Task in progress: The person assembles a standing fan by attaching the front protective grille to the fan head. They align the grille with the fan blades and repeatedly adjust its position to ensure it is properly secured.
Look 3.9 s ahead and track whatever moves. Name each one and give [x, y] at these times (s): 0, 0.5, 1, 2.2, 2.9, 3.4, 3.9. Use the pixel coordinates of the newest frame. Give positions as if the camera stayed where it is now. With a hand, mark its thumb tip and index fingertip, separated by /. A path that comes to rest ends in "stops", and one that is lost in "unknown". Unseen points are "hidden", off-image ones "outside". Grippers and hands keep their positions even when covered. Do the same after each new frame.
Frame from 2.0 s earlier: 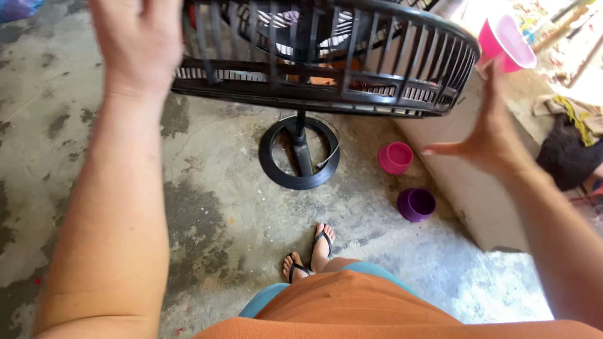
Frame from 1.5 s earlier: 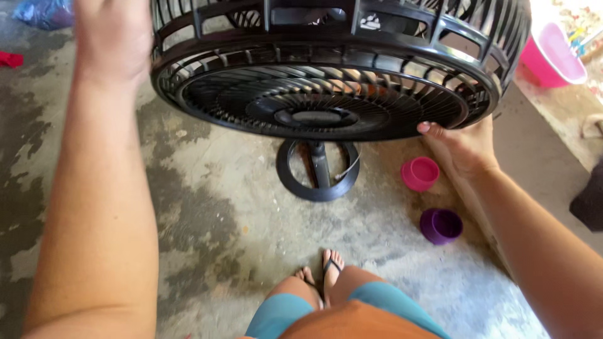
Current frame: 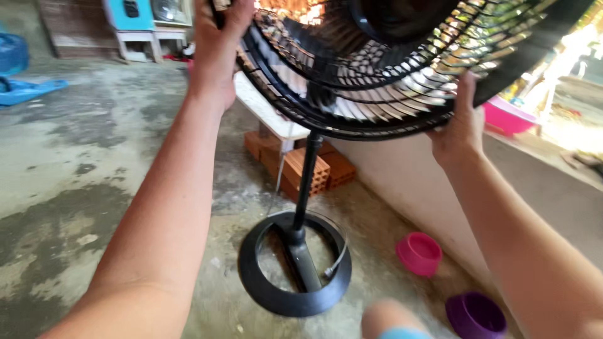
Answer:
black round front fan grille: [386, 47] [375, 17] [395, 31] [386, 45] [387, 49] [382, 53] [368, 56]
left hand: [245, 17]/outside [255, 39]/[201, 31] [278, 49]/[251, 17] [271, 65]/[250, 41] [273, 66]/[243, 36] [275, 64]/[244, 32] [272, 60]/[251, 34]
right hand: [467, 79]/[460, 79] [462, 54]/[450, 59] [465, 63]/[446, 61] [465, 69]/[463, 62] [472, 68]/[469, 59] [467, 67]/[463, 61] [454, 61]/[431, 62]

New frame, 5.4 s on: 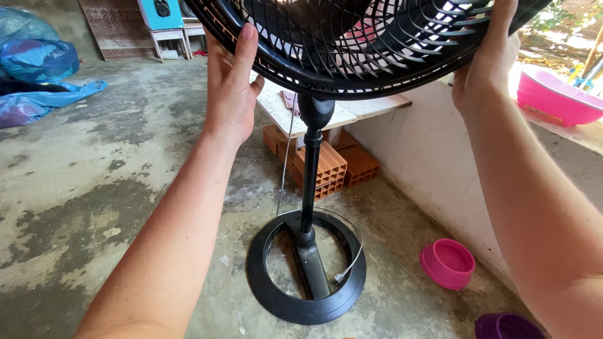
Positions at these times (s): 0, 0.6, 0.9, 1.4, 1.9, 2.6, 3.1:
black round front fan grille: [358, 33] [356, 34] [355, 35] [346, 41] [342, 41] [342, 43] [346, 46]
left hand: [250, 45]/[219, 15] [252, 42]/[201, 18] [255, 40]/[207, 15] [213, 52]/[235, 41] [238, 49]/[256, 47] [244, 27]/[211, 16] [231, 41]/[222, 12]
right hand: [515, 0]/[485, 7] outside/[467, 4] outside [500, 4]/outside [496, 6]/[463, 3] [495, 12]/[468, 9] [500, 15]/[472, 13]

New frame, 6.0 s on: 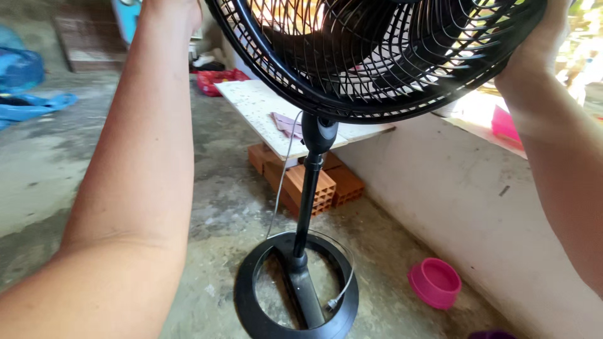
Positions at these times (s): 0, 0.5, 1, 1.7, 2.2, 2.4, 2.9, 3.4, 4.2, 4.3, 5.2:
black round front fan grille: [377, 42] [382, 24] outside outside outside outside outside outside outside outside outside

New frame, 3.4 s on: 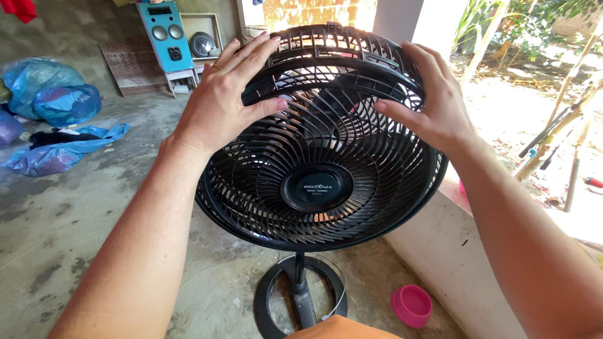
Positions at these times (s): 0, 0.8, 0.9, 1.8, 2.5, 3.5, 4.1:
black round front fan grille: [318, 168] [320, 160] [319, 157] [319, 156] [313, 155] [313, 157] [317, 151]
left hand: [289, 114]/[275, 41] [291, 113]/[281, 46] [291, 113]/[282, 46] [288, 107]/[281, 40] [267, 112]/[239, 38] [269, 103]/[240, 47] [260, 90]/[235, 46]
right hand: [376, 109]/[409, 45] [354, 100]/[367, 40] [355, 100]/[367, 42] [349, 102]/[375, 27] [354, 101]/[379, 29] [414, 148]/[434, 126] [401, 154]/[434, 121]

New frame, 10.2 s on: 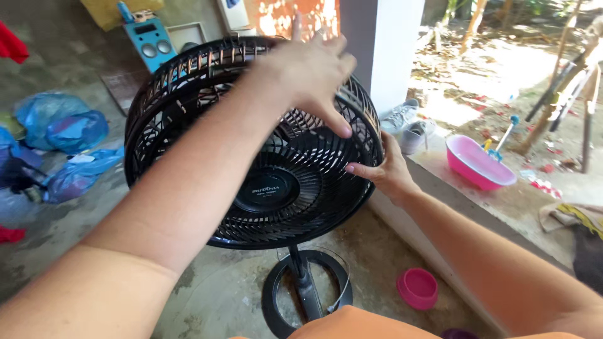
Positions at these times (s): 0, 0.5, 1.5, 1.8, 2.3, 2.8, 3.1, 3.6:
left hand: [340, 143]/[341, 59] [344, 141]/[350, 80] [325, 149]/[363, 112] [322, 147]/[362, 110] [318, 138]/[363, 105] [322, 140]/[363, 109] [322, 142]/[365, 109] [329, 145]/[364, 99]
right hand: [348, 170]/[375, 129] [346, 171]/[378, 129] [352, 192]/[371, 152] [350, 192]/[370, 155] [337, 193]/[363, 165] [340, 192]/[360, 167] [339, 197]/[364, 159] [342, 190]/[367, 163]

